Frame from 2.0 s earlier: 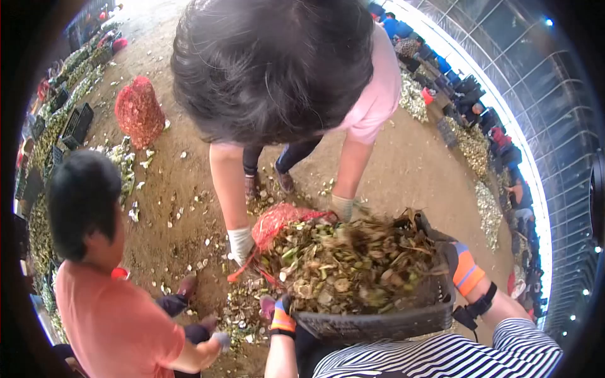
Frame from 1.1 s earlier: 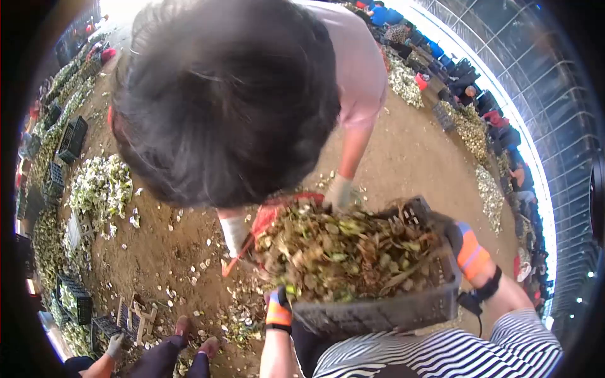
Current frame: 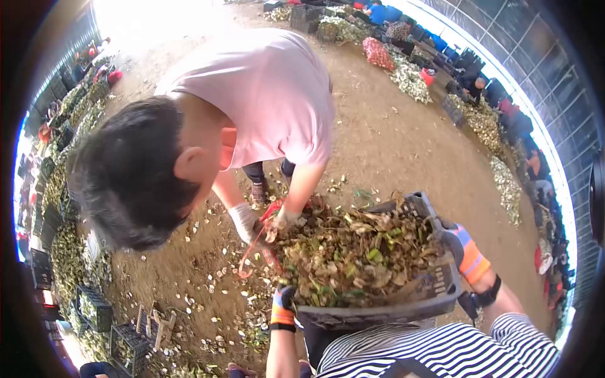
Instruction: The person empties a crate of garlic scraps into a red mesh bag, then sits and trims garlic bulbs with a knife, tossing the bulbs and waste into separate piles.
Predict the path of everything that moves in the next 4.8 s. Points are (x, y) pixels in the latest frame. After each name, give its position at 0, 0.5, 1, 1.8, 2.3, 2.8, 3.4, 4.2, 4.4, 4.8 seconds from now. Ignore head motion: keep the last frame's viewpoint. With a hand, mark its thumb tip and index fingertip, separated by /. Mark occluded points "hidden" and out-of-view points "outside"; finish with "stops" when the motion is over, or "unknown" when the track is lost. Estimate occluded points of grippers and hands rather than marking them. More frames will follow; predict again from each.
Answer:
dark plastic crate of garlic scraps: (373, 265) (369, 270) (369, 270) (365, 279) (360, 271) (358, 265) (349, 276) (352, 275) (355, 282) (373, 278)
right hand: (438, 242)/(431, 228) (432, 238)/(425, 231) (437, 237)/(432, 241) (426, 243)/(418, 239) (416, 251)/(415, 242) (427, 231)/(413, 213) (425, 240)/(409, 218) (418, 238)/(406, 228) (426, 254)/(415, 249) (439, 258)/(434, 250)

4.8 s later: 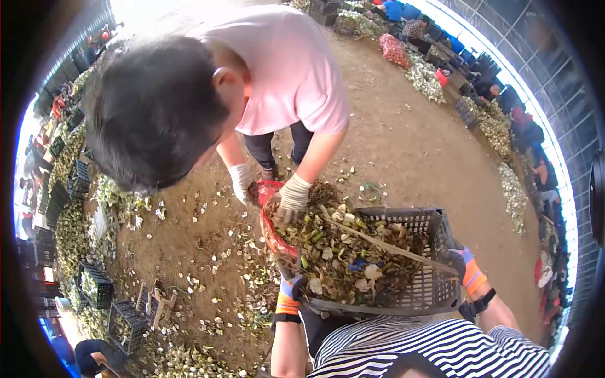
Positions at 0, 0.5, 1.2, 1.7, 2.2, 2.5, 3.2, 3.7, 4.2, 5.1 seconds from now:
dark plastic crate of garlic scraps: (380, 263) (384, 249) (410, 363) outside outside outside (475, 377) outside outside outside
left hand: (303, 273)/(294, 255) (358, 290)/(343, 275) outside outside outside outside outside unknown
right hand: (445, 248)/(440, 240) (446, 223)/(442, 219) (460, 351)/(450, 352) outside outside outside (513, 377)/outside unknown

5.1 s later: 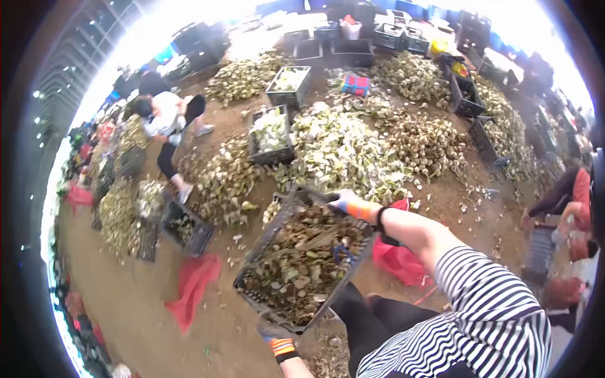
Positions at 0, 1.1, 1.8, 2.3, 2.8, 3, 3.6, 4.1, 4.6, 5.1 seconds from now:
dark plastic crate of garlic scraps: (302, 259) (297, 220) stops
left hand: (263, 313)/(269, 312) (307, 168)/(307, 168) (334, 63)/(334, 64) (338, 39)/(337, 42) (393, 40)/(393, 41) (402, 55)/(404, 57) (406, 107)/(414, 110) (405, 111)/(404, 115) (399, 114)/(399, 117) (404, 106)/(411, 109)
right hand: (329, 206)/(324, 201) (432, 148)/(432, 152) (416, 110)/(414, 112) (418, 85)/(417, 89) (405, 87)/(404, 94) (390, 90)/(389, 95) (403, 103)/(403, 104) (410, 111)/(412, 112) (398, 108)/(399, 111) (399, 115)/(400, 119)

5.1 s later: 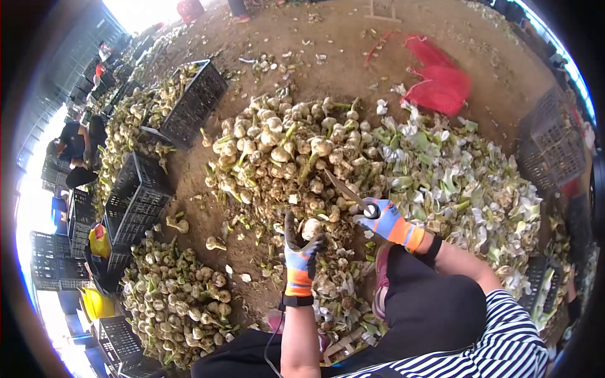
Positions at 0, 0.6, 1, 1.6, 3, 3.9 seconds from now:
broad-bladed knife: (350, 194) (348, 227) (329, 255) (329, 255) (384, 203) (338, 234)
garlic bulb: (311, 229) (319, 232) (328, 236) (331, 237) hidden hidden
left hand: (318, 236)/(298, 216) (330, 239)/(317, 221) (335, 235)/(324, 225) (340, 238)/(329, 226) (332, 222)/(333, 204) (339, 217)/(328, 199)
right hand: (355, 219)/(357, 209) (362, 239)/(362, 221) (364, 252)/(359, 240) (365, 252)/(359, 241) (374, 227)/(372, 225) (367, 240)/(367, 230)

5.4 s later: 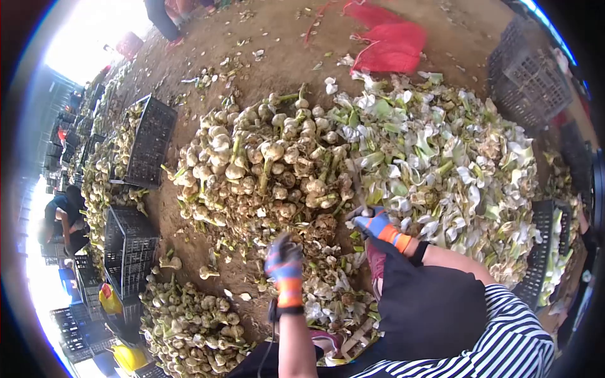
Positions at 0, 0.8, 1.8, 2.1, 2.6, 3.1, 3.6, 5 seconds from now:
broad-bladed knife: (360, 194) (356, 199) (353, 217) (350, 211) (367, 213) (347, 224) (355, 210) (306, 262)
garlic bulb: hidden hidden hidden hidden hidden hidden (278, 232) (305, 245)
left hand: (288, 250)/(282, 236) (291, 247)/(284, 240) (134, 259)/(140, 250) (283, 249)/(262, 245) (222, 244)/(206, 240) (311, 252)/(303, 247) (289, 221)/(274, 220) (308, 247)/(297, 236)
right hand: (354, 220)/(353, 218) (356, 225)/(353, 222) (350, 237)/(347, 231) (349, 238)/(346, 233) (361, 239)/(358, 235) (350, 247)/(346, 242) (354, 235)/(351, 228) (341, 255)/(335, 244)

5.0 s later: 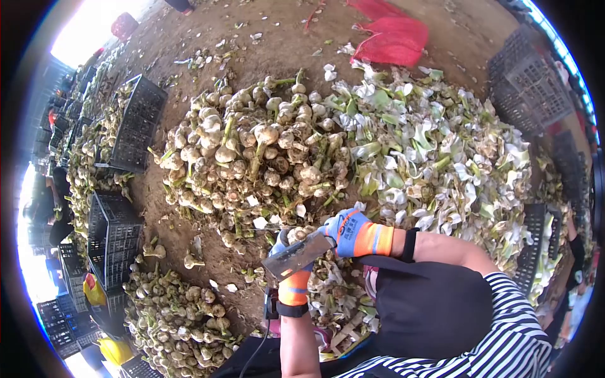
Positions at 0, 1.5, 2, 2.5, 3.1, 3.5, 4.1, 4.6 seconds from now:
broad-bladed knife: (300, 254) (340, 200) (296, 250) (293, 256) (296, 260) (299, 256) (294, 252) (300, 230)
garlic bulb: hidden (227, 236) (255, 240) (288, 232) (295, 234) (295, 239) (290, 233) (297, 245)
left hand: (301, 238)/(290, 225) (224, 235)/(229, 238) (271, 238)/(247, 226) (281, 229)/(276, 216) (305, 235)/(285, 220) (298, 240)/(289, 226) (300, 237)/(284, 225) (302, 242)/(293, 233)
right hand: (337, 247)/(331, 236) (341, 226)/(337, 222) (325, 250)/(319, 237) (333, 249)/(327, 235) (336, 249)/(330, 238) (336, 250)/(330, 240) (331, 242)/(327, 233) (339, 228)/(337, 222)

